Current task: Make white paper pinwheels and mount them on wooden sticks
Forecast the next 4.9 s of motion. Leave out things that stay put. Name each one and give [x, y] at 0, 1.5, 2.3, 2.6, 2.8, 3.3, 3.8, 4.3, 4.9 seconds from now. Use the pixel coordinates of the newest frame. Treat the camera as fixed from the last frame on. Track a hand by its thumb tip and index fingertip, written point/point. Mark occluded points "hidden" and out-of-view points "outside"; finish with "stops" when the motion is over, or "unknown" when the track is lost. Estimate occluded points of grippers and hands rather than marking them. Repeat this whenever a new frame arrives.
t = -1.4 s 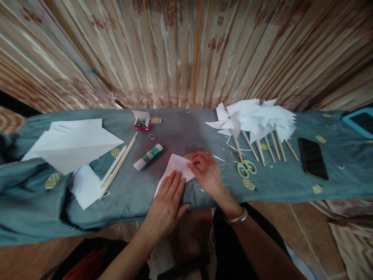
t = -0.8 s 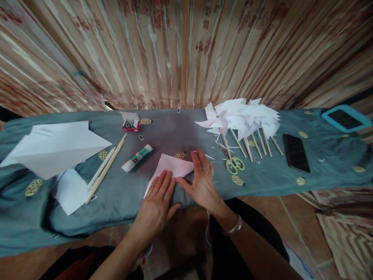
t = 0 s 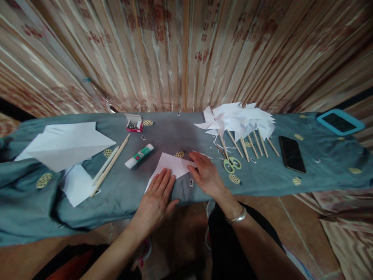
folded white paper triangle: [171, 167] [193, 174] [185, 163] [183, 166] [194, 173] [200, 180] [151, 176] [11, 190] [38, 184]
flat white paper sheet: [70, 148] [70, 148] [70, 148] [70, 148] [70, 148] [70, 148] [70, 148] [74, 136] [77, 143]
left hand: [178, 199]/[176, 177] [174, 213]/[175, 190] [170, 162]/[170, 159] [175, 159]/[173, 155] [190, 165]/[184, 160] [199, 171]/[193, 166] [140, 165]/[139, 161] outside [18, 179]/[20, 177]
right hand: [191, 165]/[189, 154] [214, 179]/[215, 170] [203, 188]/[203, 184] [229, 163]/[225, 160] [236, 163]/[228, 155] [234, 159]/[227, 153] [179, 152]/[173, 142] [99, 149]/[98, 149] [103, 154]/[105, 154]

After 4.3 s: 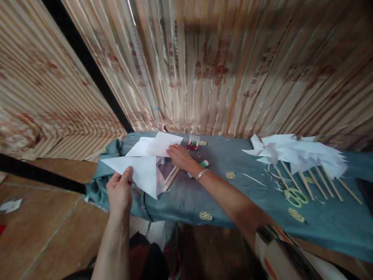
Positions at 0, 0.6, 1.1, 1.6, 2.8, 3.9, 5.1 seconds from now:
folded white paper triangle: [140, 171] [143, 172] [143, 169] [199, 193] [238, 186] [262, 201] [252, 204]
scissors with light green handles: [292, 193] [292, 193] [292, 193] hidden [313, 223] [284, 190] [286, 211]
flat white paper sheet: [164, 145] [162, 149] [159, 154] stops
left hand: [133, 167]/[131, 167] [137, 166]/[136, 165] [136, 163]/[135, 163] [197, 178]/[191, 175] [248, 184]/[218, 157] [271, 196]/[262, 197] [260, 188]/[252, 190]
right hand: [171, 155]/[169, 155] [174, 160]/[173, 160] [162, 172]/[160, 171] [281, 179]/[272, 172] [325, 237]/[315, 222] [279, 201]/[269, 187] [286, 219]/[261, 208]

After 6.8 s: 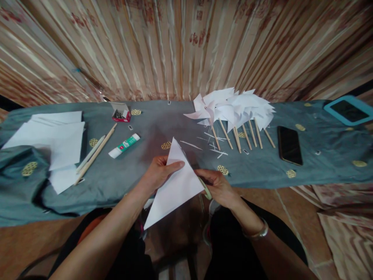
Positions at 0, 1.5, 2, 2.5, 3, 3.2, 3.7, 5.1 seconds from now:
folded white paper triangle: [175, 184] [188, 190] [188, 190] [185, 190] [188, 186] [182, 160] [177, 154] [144, 116]
scissors with light green handles: [201, 183] [210, 179] [211, 177] [209, 175] [211, 170] [218, 157] [204, 155] [188, 173]
left hand: [187, 165]/[184, 167] [203, 170]/[199, 173] [206, 170]/[201, 174] [205, 170]/[201, 174] [204, 164]/[200, 169] [187, 144]/[182, 146] [174, 136]/[171, 138] [169, 129]/[165, 127]
right hand: [191, 188]/[185, 177] [201, 180]/[195, 173] [203, 181]/[196, 171] [201, 178]/[194, 173] [203, 176]/[198, 169] [213, 162]/[207, 157] [189, 163]/[193, 150] [181, 183]/[173, 175]

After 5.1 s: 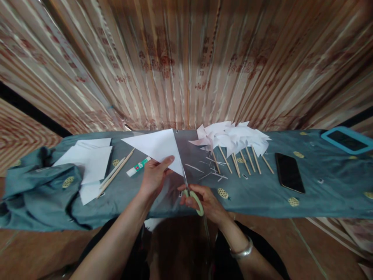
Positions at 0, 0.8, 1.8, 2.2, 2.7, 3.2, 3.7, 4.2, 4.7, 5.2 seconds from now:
folded white paper triangle: [160, 147] [162, 149] [159, 149] [160, 149] [167, 153] [172, 156] [171, 157] [175, 161] [178, 163] [178, 163]
scissors with light green handles: [190, 192] [191, 193] [190, 193] [190, 193] [192, 193] [194, 193] [193, 193] [196, 192] [198, 192] [199, 193]
left hand: [176, 156]/[173, 154] [177, 158]/[174, 155] [175, 158]/[172, 156] [178, 160]/[174, 157] [183, 163]/[179, 161] [186, 168]/[182, 167] [186, 169]/[182, 167] [190, 172]/[186, 171] [193, 175]/[189, 173] [189, 169]/[186, 167]
right hand: [184, 199]/[178, 194] [185, 198]/[179, 193] [179, 205]/[179, 192] [179, 203]/[179, 193] [181, 201]/[181, 191] [183, 198]/[185, 196] [181, 197]/[186, 199] [184, 195]/[186, 194] stops

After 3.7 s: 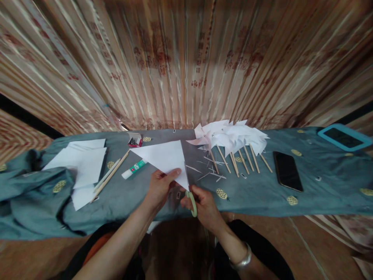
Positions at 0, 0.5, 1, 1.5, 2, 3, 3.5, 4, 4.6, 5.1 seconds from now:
folded white paper triangle: [167, 159] [172, 163] [175, 165] [175, 165] [172, 166] [176, 172] [178, 174] [178, 174] [179, 174] [171, 172]
scissors with light green handles: [191, 195] [194, 195] [196, 194] [197, 196] [197, 199] [197, 196] [197, 193] [197, 193] [198, 191] [200, 184]
left hand: [183, 171]/[179, 168] [188, 174]/[184, 172] [190, 177]/[186, 175] [187, 171]/[183, 169] [185, 170]/[180, 167] [188, 175]/[184, 174] [191, 178]/[186, 175] [191, 179]/[186, 175] [191, 181]/[188, 178] [183, 174]/[179, 170]
right hand: [178, 200]/[184, 201] [181, 198]/[184, 197] [184, 196]/[183, 193] [183, 197]/[184, 195] [183, 198]/[184, 195] [187, 195]/[183, 194] [189, 194]/[185, 191] [187, 194]/[184, 191] [188, 192]/[185, 189] [191, 186]/[192, 182]

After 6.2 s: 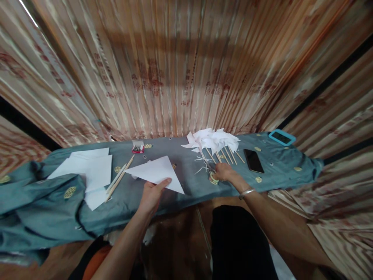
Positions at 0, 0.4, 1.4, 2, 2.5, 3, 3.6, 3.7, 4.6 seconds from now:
folded white paper triangle: [159, 173] [163, 179] [161, 182] [168, 182] [177, 183] [178, 184] [176, 180] [175, 179] [171, 180]
left hand: [174, 178]/[167, 174] [176, 187]/[172, 181] [172, 193]/[170, 183] [171, 189]/[162, 174] [169, 190]/[178, 185] [168, 193]/[176, 194] [167, 190]/[171, 187] [167, 189]/[169, 184] [178, 202]/[178, 185]
right hand: [211, 178]/[214, 175] [202, 168]/[201, 169] [171, 165]/[166, 167] [177, 173]/[175, 166] [185, 176]/[181, 168] [189, 193]/[180, 188] [185, 180]/[187, 187] [183, 178]/[185, 183] [179, 173]/[181, 176]

